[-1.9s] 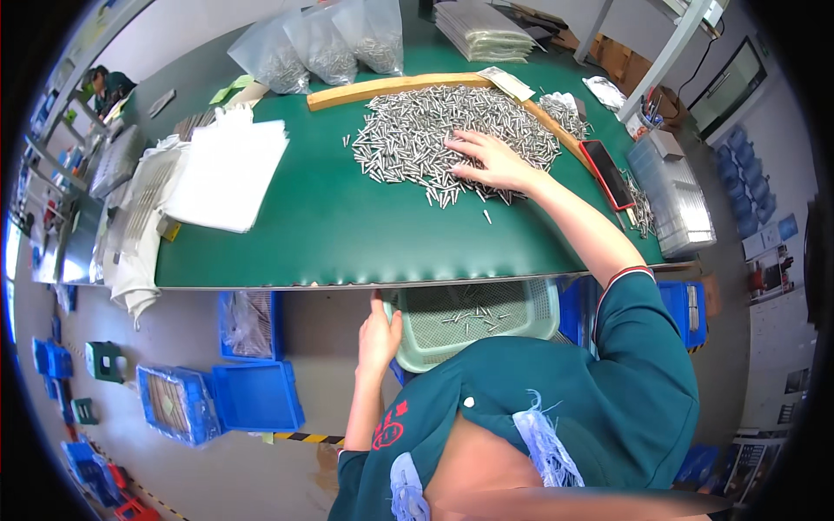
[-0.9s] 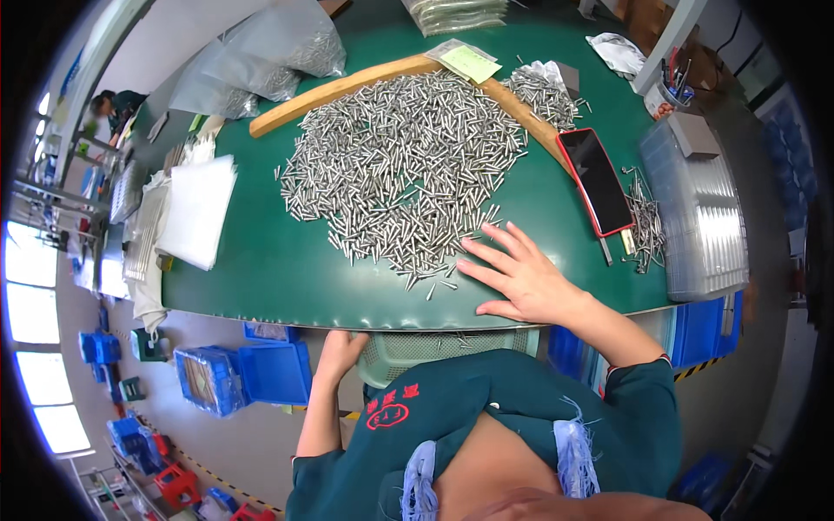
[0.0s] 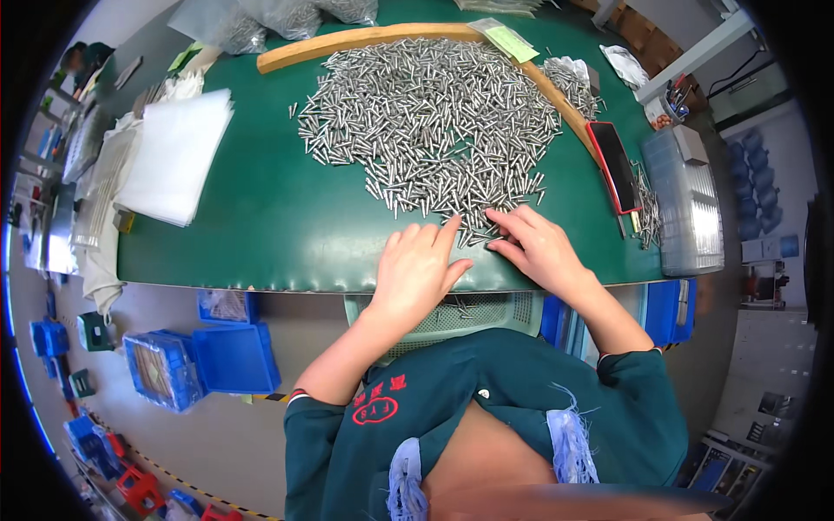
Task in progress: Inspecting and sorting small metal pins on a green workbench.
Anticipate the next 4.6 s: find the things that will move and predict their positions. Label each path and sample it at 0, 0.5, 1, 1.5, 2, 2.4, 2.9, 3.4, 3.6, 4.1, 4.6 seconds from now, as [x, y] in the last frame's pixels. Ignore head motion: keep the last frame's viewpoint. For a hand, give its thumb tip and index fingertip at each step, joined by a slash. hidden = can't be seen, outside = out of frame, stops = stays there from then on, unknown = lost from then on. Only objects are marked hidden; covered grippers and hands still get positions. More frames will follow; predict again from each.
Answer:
small bunch of metal pins: hidden hidden [455, 223] [460, 236] [463, 250] [459, 253] [472, 250] [470, 274] [469, 296] [469, 289] [469, 284]
left hand: [461, 261]/[454, 220] [423, 244]/[424, 203] [439, 231]/[434, 215] [447, 253]/[447, 232] [445, 269]/[451, 252] [434, 241]/[431, 228] [446, 266]/[448, 255] [454, 304]/[472, 302] [460, 299]/[480, 304] [465, 294]/[481, 302] [462, 289]/[477, 297]
right hand: [494, 247]/[488, 212] [474, 238]/[465, 205] [477, 238]/[481, 230] [476, 249]/[485, 243] [477, 264]/[485, 253] [463, 265]/[461, 253] [474, 267]/[473, 233] [472, 284]/[471, 267] [474, 307]/[468, 289] [483, 293]/[465, 277] [483, 289]/[465, 253]

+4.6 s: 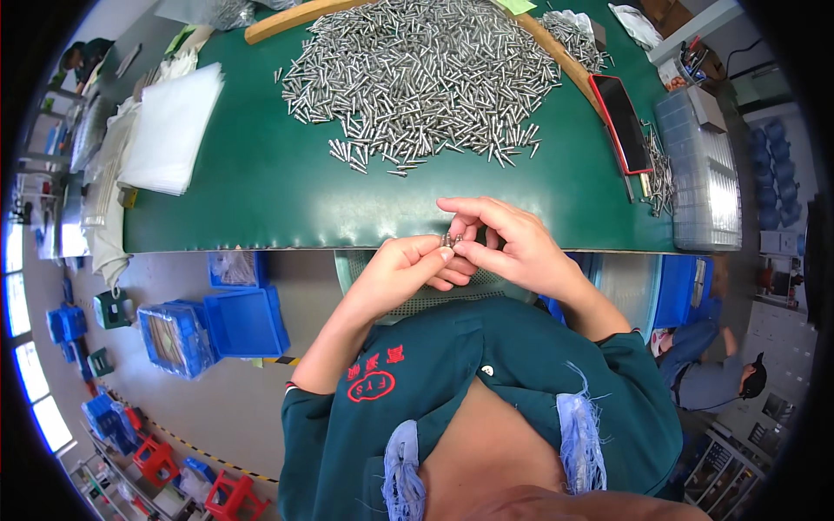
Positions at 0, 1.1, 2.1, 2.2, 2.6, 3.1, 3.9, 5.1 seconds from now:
small bunch of metal pins: [451, 241] [443, 259] hidden hidden hidden hidden hidden hidden
small bunch of metal pins: hidden hidden [449, 214] [457, 217] [461, 208] [457, 212] [455, 257] [441, 241]
left hand: [444, 247]/[464, 257] [392, 200]/[392, 182] [430, 217]/[427, 204] [425, 208]/[419, 196] [434, 214]/[438, 200] [436, 228]/[435, 209] [445, 263]/[469, 263] [448, 251]/[450, 243]
right hand: [463, 246]/[442, 207] [454, 251]/[446, 244] [459, 229]/[465, 214] [454, 230]/[459, 214] [464, 223]/[457, 188] [467, 227]/[461, 163] [458, 264]/[455, 247] [455, 236]/[448, 227]

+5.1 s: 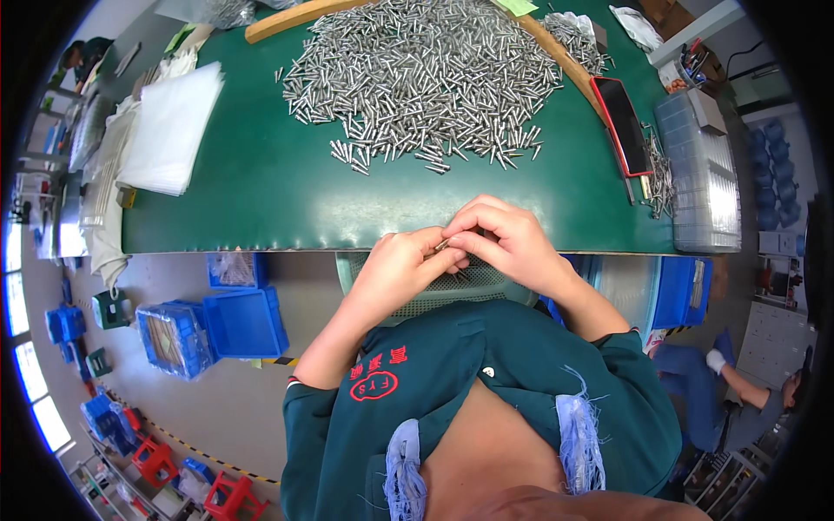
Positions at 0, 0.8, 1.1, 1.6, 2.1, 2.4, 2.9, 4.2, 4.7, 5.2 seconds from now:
small bunch of metal pins: hidden hidden [447, 189] [456, 207] [452, 205] [456, 208] [458, 209] [468, 206] [467, 212] [456, 211]
left hand: [450, 254]/[452, 246] [430, 187]/[433, 172] [434, 196]/[441, 181] [427, 177]/[428, 160] [440, 219]/[428, 206] [444, 227]/[437, 209] [444, 226]/[437, 206] [463, 217]/[465, 203] [455, 228]/[460, 210] [439, 231]/[437, 210]
right hand: [457, 239]/[450, 230] [461, 203]/[457, 181] [463, 203]/[462, 183] [455, 222]/[457, 198] [460, 223]/[460, 193] [469, 223]/[467, 197] [467, 225]/[472, 205] [583, 47]/[587, 47] [501, 219]/[494, 197] [463, 230]/[470, 204]

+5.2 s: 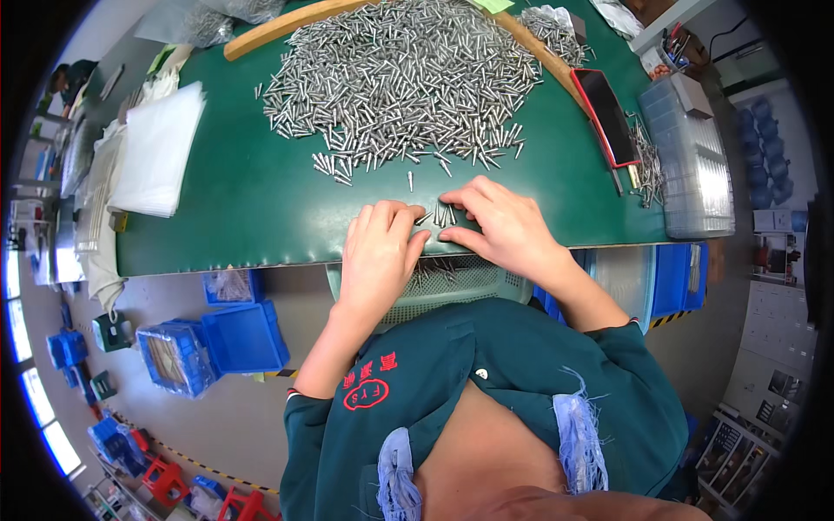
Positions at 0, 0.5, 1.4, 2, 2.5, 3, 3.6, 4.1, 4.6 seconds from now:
small bunch of metal pins: [442, 215] [441, 220] [430, 254] [457, 235] [424, 275] hidden hidden hidden hidden
small bunch of metal pins: hidden hidden hidden hidden hidden [407, 190] [409, 208] [423, 217] [418, 221]
left hand: [426, 236]/[423, 216] [425, 262]/[435, 257] [435, 260]/[444, 255] [444, 263]/[455, 245] [346, 205]/[347, 190] [360, 199]/[349, 191] [362, 200]/[352, 189] [412, 239]/[408, 216] [403, 240]/[397, 231]
right hand: [450, 233]/[455, 207] [438, 233]/[441, 213] [449, 266]/[436, 245] [458, 216]/[444, 221] [447, 241]/[435, 235] [415, 198]/[408, 181] [414, 216]/[411, 202] [432, 231]/[429, 202] [433, 230]/[428, 210]

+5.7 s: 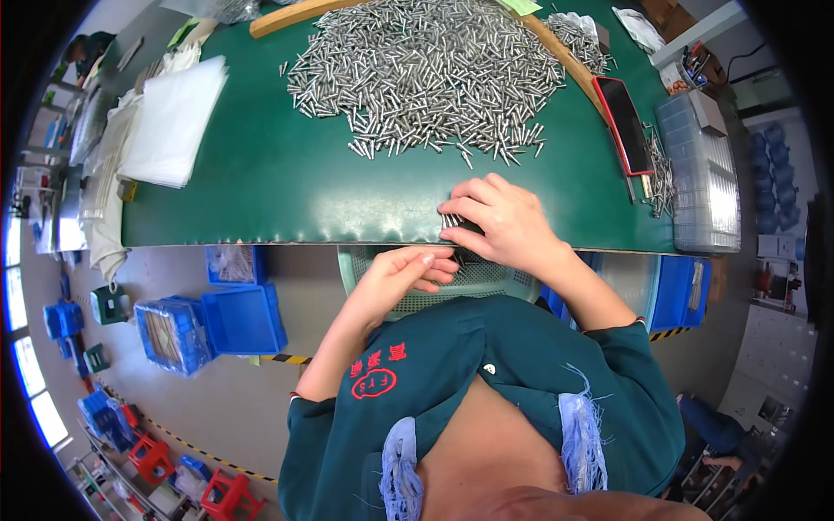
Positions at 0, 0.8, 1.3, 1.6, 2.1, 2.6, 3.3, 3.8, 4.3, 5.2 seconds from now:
small bunch of metal pins: [451, 220] [454, 243] [447, 234] [444, 231] [443, 230] [469, 236] hidden hidden hidden hidden
small bunch of metal pins: hidden hidden hidden hidden hidden hidden hidden hidden [441, 160] [442, 189]
left hand: [432, 256]/[446, 255] [452, 248]/[470, 252] [450, 239]/[462, 243] [446, 236]/[457, 231] [446, 234]/[454, 221] [419, 209]/[430, 189] [428, 213]/[426, 176] [381, 180]/[384, 156] [440, 173]/[421, 141] [428, 213]/[436, 200]
right hand: [450, 232]/[450, 211] [466, 251]/[444, 219] [463, 238]/[445, 205] [465, 235]/[446, 207] [459, 222]/[449, 215] [473, 217]/[457, 223] [520, 107]/[519, 105] [556, 68]/[550, 54] [462, 179]/[465, 156] [469, 199]/[455, 183]

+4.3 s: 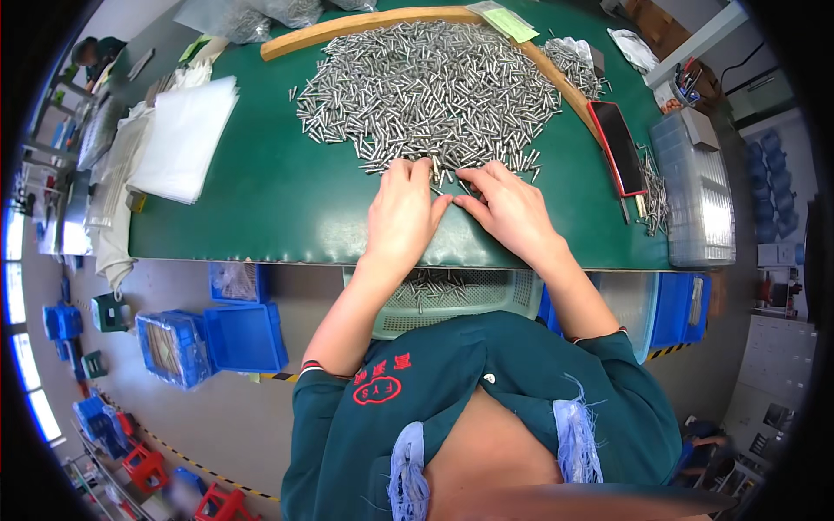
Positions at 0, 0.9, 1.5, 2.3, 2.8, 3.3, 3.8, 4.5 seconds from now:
small bunch of metal pins: [443, 186] [444, 214] [453, 241] [445, 240] [449, 245] [462, 275] [451, 252] [447, 246]
left hand: [442, 199]/[424, 168] [430, 237]/[438, 224] [445, 251]/[441, 237] [424, 248]/[423, 235] [428, 274]/[436, 267] [459, 277]/[477, 282] [452, 255]/[471, 251] [455, 248]/[468, 251]
right hand: [463, 205]/[466, 182] [470, 223]/[456, 208] [466, 243]/[466, 233] [449, 251]/[450, 229] [449, 255]/[451, 238] [469, 286]/[460, 269] [469, 258]/[450, 221] [468, 247]/[450, 212]

